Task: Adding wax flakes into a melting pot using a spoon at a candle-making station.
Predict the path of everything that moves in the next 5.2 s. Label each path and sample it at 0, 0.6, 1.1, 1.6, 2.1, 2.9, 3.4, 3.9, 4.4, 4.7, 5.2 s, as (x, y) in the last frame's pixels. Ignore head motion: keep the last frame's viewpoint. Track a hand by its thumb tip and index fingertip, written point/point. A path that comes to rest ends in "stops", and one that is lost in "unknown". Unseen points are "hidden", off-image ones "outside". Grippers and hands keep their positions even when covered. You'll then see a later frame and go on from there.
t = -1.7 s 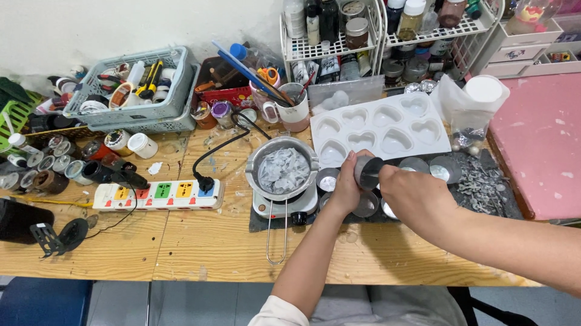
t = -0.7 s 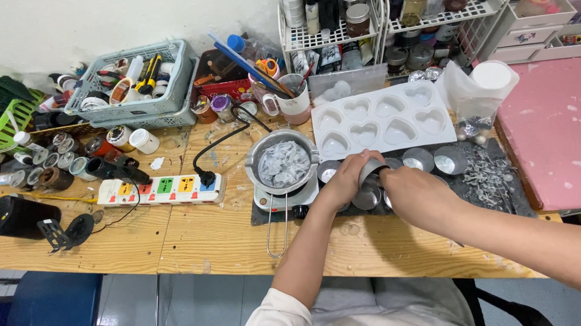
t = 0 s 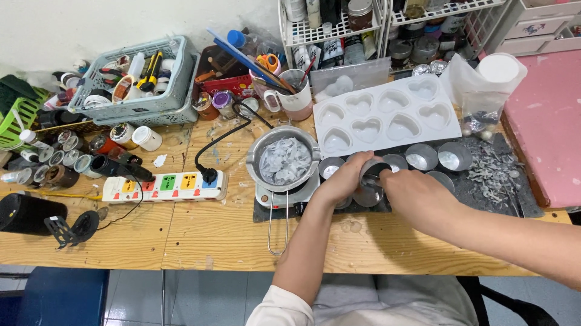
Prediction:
small metal cup: (374, 171) (368, 160) (368, 160) (367, 159) (367, 159) (381, 171) (373, 171) (374, 169) (373, 166) (358, 153) hidden
metal spoon: (379, 177) (411, 191) (327, 151) (306, 138) (378, 156) hidden hidden hidden (417, 202) (399, 187) (309, 147)
left hand: (368, 151)/(383, 164) (350, 139)/(374, 149) (359, 143)/(364, 134) (355, 149)/(358, 135) (348, 139)/(374, 152) (367, 150)/(378, 169) (368, 149)/(382, 170) (365, 149)/(376, 170) (359, 147)/(381, 166) (333, 143)/(360, 155) (351, 144)/(359, 140)
right hand: (398, 193)/(394, 189) (371, 172)/(384, 191) (309, 153)/(322, 164) (295, 157)/(330, 139) (402, 168)/(404, 159) (404, 183)/(406, 180) (397, 190)/(395, 186) (392, 183)/(389, 183) (373, 176)/(383, 195) (360, 156)/(368, 182) (293, 166)/(317, 145)

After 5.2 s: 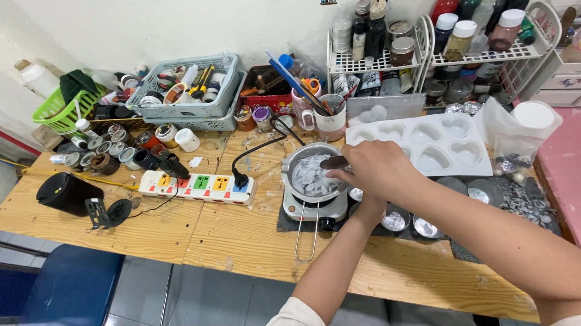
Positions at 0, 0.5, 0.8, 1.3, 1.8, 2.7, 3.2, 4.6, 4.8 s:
small metal cup: hidden hidden hidden (392, 173) (398, 174) (406, 189) (402, 181) (400, 179) (405, 182)
metal spoon: (350, 162) (360, 164) (366, 165) (414, 156) (426, 169) (420, 175) (416, 178) (409, 183) (412, 184)
left hand: (384, 167)/(392, 165) (389, 168)/(396, 165) (388, 169)/(396, 171) (371, 157)/(402, 160) (378, 157)/(407, 176) (396, 169)/(414, 182) (386, 161)/(408, 175) (383, 158)/(410, 173) (389, 161)/(412, 176)
right hand: (332, 177)/(356, 161) (358, 167)/(335, 154) (341, 177)/(327, 156) (422, 160)/(409, 151) (435, 172)/(428, 159) (442, 188)/(432, 176) (441, 189)/(436, 177) (441, 198)/(433, 181) (446, 195)/(439, 179)

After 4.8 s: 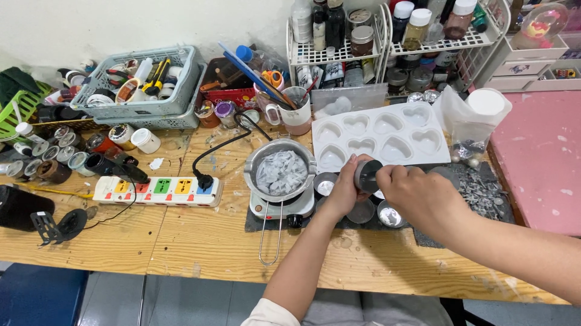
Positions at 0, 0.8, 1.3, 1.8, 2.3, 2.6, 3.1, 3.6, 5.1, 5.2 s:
metal spoon: (373, 178) (366, 177) (369, 181) (385, 197) (403, 214) (414, 224) (410, 211) (335, 161) (374, 179) (374, 181)
left hand: (352, 155)/(375, 169) (341, 154)/(366, 168) (347, 157)/(371, 170) (360, 164)/(378, 179) (352, 158)/(378, 174) (360, 163)/(382, 174) (333, 158)/(358, 156) (368, 178)/(364, 161) (355, 158)/(378, 169) (355, 158)/(378, 168)
right hand: (406, 188)/(398, 171) (392, 191)/(392, 187) (393, 192)/(393, 191) (391, 198)/(394, 198) (392, 198)/(389, 196) (377, 193)/(388, 200) (371, 182)/(376, 204) (288, 163)/(312, 156) (399, 184)/(402, 182) (401, 189)/(403, 184)

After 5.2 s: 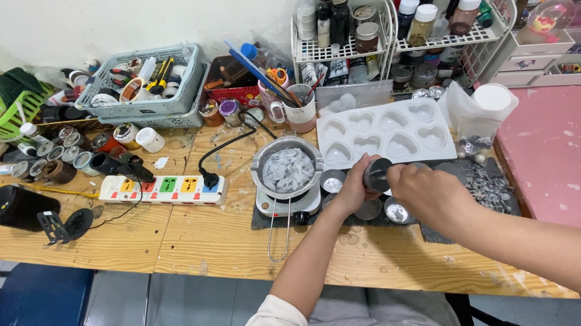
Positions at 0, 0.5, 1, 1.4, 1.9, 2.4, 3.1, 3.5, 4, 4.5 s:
small metal cup: (378, 175) (378, 180) (381, 187) (384, 187) (384, 194) (384, 187) hidden hidden (381, 177) (382, 186)
metal spoon: (383, 177) (381, 186) hidden hidden hidden (390, 191) (351, 154) (349, 154) (391, 177) (384, 190)
left hand: (363, 155)/(386, 165) (363, 158)/(386, 167) (370, 162)/(389, 183) (379, 165)/(392, 182) (386, 174)/(393, 187) (378, 164)/(393, 183) (365, 162)/(376, 163) (364, 162)/(376, 164) (367, 155)/(385, 181) (373, 161)/(393, 175)
right hand: (410, 185)/(412, 180) (410, 193)/(412, 188) (407, 201)/(405, 197) (400, 202)/(401, 199) (406, 207)/(409, 206) (401, 201)/(405, 201) (334, 158)/(350, 166) (303, 172)/(330, 152) (425, 185)/(412, 175) (410, 195)/(412, 195)

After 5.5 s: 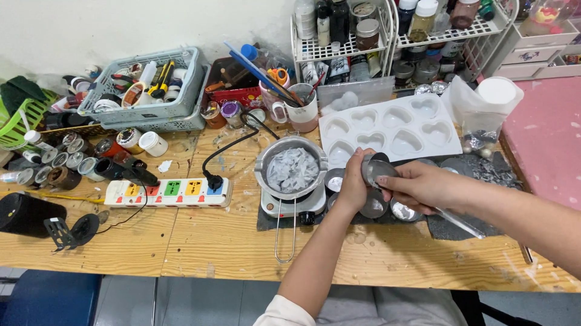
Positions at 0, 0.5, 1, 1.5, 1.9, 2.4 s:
metal spoon: (427, 205) (326, 157) (314, 151) (393, 164) (381, 166) (389, 168)
left hand: (356, 150)/(378, 160) (354, 152)/(366, 144) (360, 164)/(373, 176) (357, 152)/(383, 164) (356, 153)/(378, 160) (354, 154)/(377, 163)
right hand: (380, 181)/(390, 200) (313, 158)/(328, 162) (306, 167)/(330, 151) (418, 173)/(419, 165) (406, 172)/(409, 170) (388, 172)/(404, 179)

